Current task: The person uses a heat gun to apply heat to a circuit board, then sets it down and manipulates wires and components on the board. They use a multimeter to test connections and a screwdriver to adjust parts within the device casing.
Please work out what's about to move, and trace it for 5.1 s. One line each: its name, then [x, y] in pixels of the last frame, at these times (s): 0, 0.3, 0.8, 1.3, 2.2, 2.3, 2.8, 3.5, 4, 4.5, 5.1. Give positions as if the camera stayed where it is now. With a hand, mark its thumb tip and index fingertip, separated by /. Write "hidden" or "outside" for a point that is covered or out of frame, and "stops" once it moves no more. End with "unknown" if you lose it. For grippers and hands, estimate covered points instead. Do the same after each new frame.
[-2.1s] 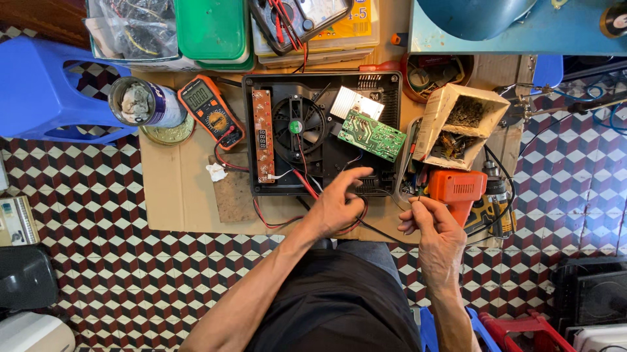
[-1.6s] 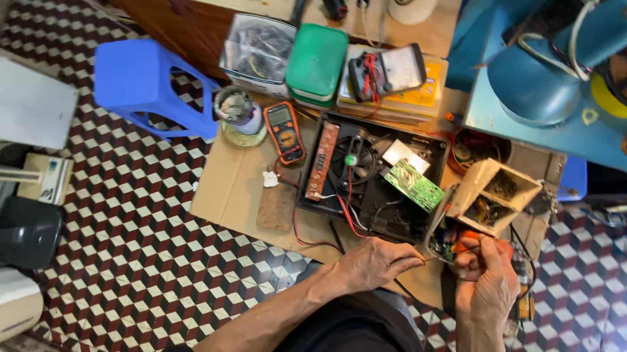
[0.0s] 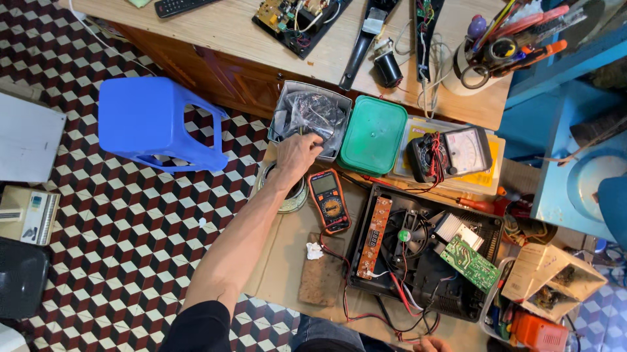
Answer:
circuit board with heat sink: [467, 254] [467, 254] [467, 254] [467, 254] [467, 254] [467, 254] [467, 254] [457, 249] [470, 266] [462, 288] [444, 253]
white ribbon cable: [400, 279] [400, 279] [400, 279] [400, 279] [389, 273] [389, 274] [407, 293] stops
left hand: [322, 147]/[319, 141] [332, 177]/[318, 161] [320, 176]/[316, 158] [334, 210]/[335, 201] [389, 276]/[382, 269] [394, 274]/[383, 268] [371, 267]/[369, 273] [412, 300]/[409, 285] [415, 274]/[404, 258] [435, 263]/[433, 255] [440, 227]/[427, 219]
right hand: [420, 327]/[422, 327] [416, 337]/[416, 335] outside [462, 347]/outside [467, 328]/[463, 314] [461, 325]/[457, 311] [454, 312]/[450, 301] [457, 277]/[471, 250] [465, 299]/[486, 268] [483, 321]/[452, 299] [451, 318]/[438, 302]

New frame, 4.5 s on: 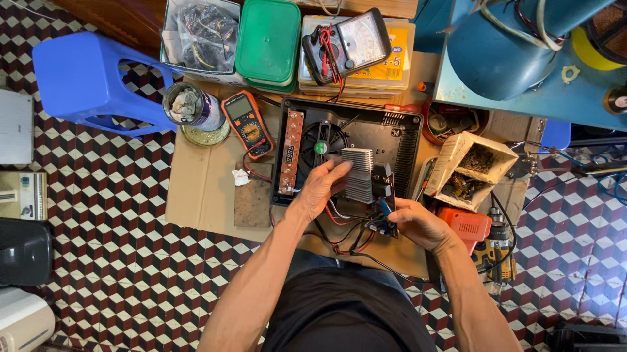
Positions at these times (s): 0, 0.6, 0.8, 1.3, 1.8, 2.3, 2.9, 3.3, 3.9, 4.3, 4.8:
circuit board with heat sink: [372, 186] [377, 163] stops
red multimeter probe: [329, 212] [329, 212] [329, 212] [329, 212] [320, 203] [315, 208] [296, 203] [303, 201] [312, 201] stops
black power cord: [377, 262] [377, 262] [370, 244] [358, 231] [375, 222] [388, 236] [392, 212] [395, 205] [395, 246] stops
left hand: [345, 165]/[352, 161] [368, 136]/[361, 134] [368, 136]/[363, 134] [355, 134]/[354, 120] [330, 223]/[324, 218] [327, 229]/[332, 233] [304, 228]/[301, 231] [301, 216]/[294, 206] [318, 215]/[319, 214] [319, 219]/[312, 212] [311, 229]/[310, 226]
right hand: [392, 213]/[372, 201] [381, 223]/[376, 214] [374, 227]/[371, 217] [359, 240]/[362, 226] [371, 227]/[376, 228] [389, 223]/[398, 227] [380, 203]/[364, 218] [398, 200]/[387, 210] [394, 208]/[384, 213] stops

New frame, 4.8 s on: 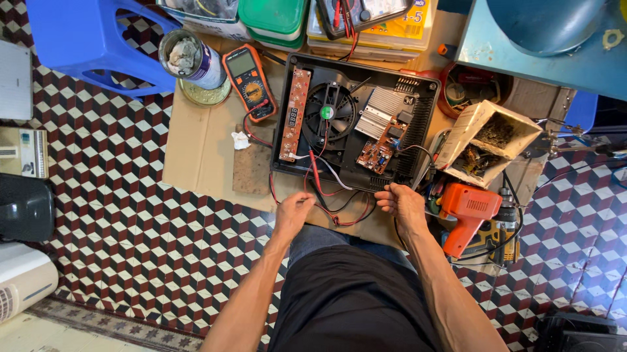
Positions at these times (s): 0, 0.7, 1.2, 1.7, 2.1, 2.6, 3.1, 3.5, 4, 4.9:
thin red and black fan wire: [325, 143] [325, 143] [325, 143] [327, 156] [327, 155] [330, 153] [326, 151] [324, 150] stops
left hand: [312, 200]/[312, 196] [362, 165]/[362, 170] [360, 168]/[363, 165] [365, 179]/[365, 177] [356, 188]/[354, 183] [365, 182]/[362, 180] [363, 171]/[360, 171] stops
right hand: [395, 184]/[385, 188] [389, 188]/[381, 189] [382, 186]/[377, 188] [379, 182]/[373, 180] [373, 188]/[369, 187] [376, 180]/[370, 181] [381, 185]/[381, 176] stops

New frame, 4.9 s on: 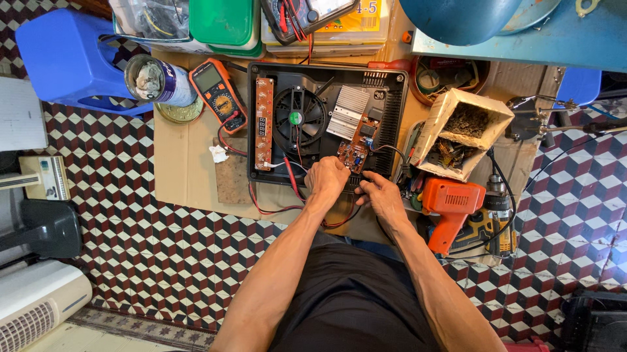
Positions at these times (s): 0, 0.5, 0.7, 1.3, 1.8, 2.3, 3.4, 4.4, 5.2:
left hand: [345, 169]/[341, 169] [341, 165]/[340, 164] [342, 169]/[342, 170] [345, 168]/[341, 167] [342, 163]/[339, 165] [345, 156]/[342, 159] [318, 179]/[326, 186] [316, 183]/[305, 189] [339, 176]/[336, 166]
right hand: [364, 182]/[364, 173] [364, 182]/[364, 172] [364, 183]/[363, 173] [365, 183]/[364, 173] [367, 182]/[364, 172] [369, 174]/[368, 165] [370, 176]/[365, 173] [339, 184]/[336, 188] [347, 172]/[343, 172]

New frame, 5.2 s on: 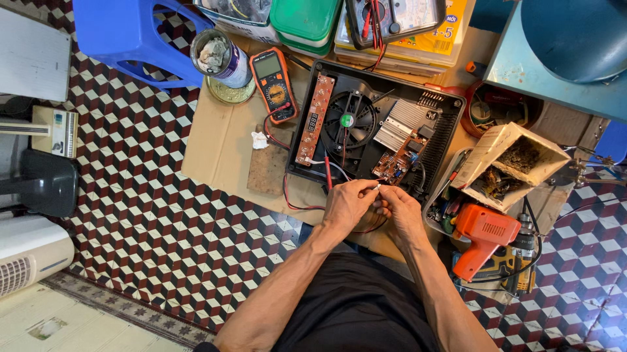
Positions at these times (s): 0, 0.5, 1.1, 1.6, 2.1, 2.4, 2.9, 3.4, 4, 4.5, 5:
white ribbon cable: [340, 171] [338, 169] [335, 169] [334, 169] [334, 169] [334, 169] [335, 170] [369, 191] [374, 192] stops
left hand: [377, 191]/[375, 180] [368, 178]/[364, 175] [375, 179]/[368, 178] [377, 180]/[367, 176] [376, 177]/[368, 180] [375, 175]/[371, 180] [371, 172]/[370, 178] [371, 179]/[369, 182] stops
right hand: [383, 188]/[378, 188] [384, 200]/[380, 197] [389, 202]/[382, 200] [390, 202]/[382, 199] [390, 200]/[383, 198] [390, 199]/[383, 197] [390, 201]/[383, 200] [383, 185]/[381, 190] [383, 185]/[381, 200] stops

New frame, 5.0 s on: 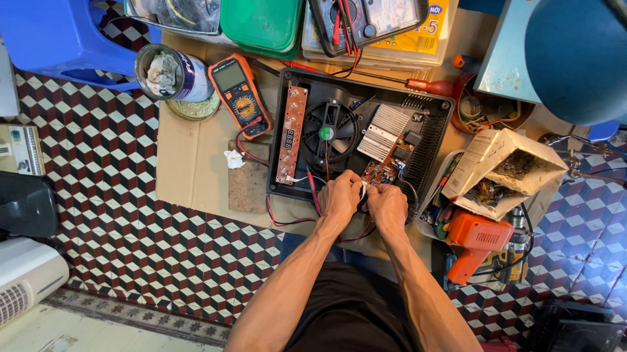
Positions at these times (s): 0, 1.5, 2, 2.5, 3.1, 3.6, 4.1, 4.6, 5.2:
circuit board with heat sink: [387, 147] [382, 150] [370, 155] [379, 158] [380, 158] [382, 157] [380, 156] [383, 156] [386, 144]
left hand: [360, 181]/[356, 181] [362, 190]/[358, 183] [355, 195]/[353, 191] [361, 195]/[358, 192] [365, 194]/[360, 191] [367, 194]/[361, 192] [365, 194]/[357, 192] [368, 193]/[364, 191] [368, 182]/[358, 180]
right hand: [371, 184]/[370, 196] [384, 198]/[385, 190] [369, 206]/[374, 200] [372, 207]/[375, 187] [376, 200]/[376, 183] [376, 200]/[373, 189] [376, 199]/[374, 193] [378, 200]/[377, 185] [389, 199]/[389, 193]

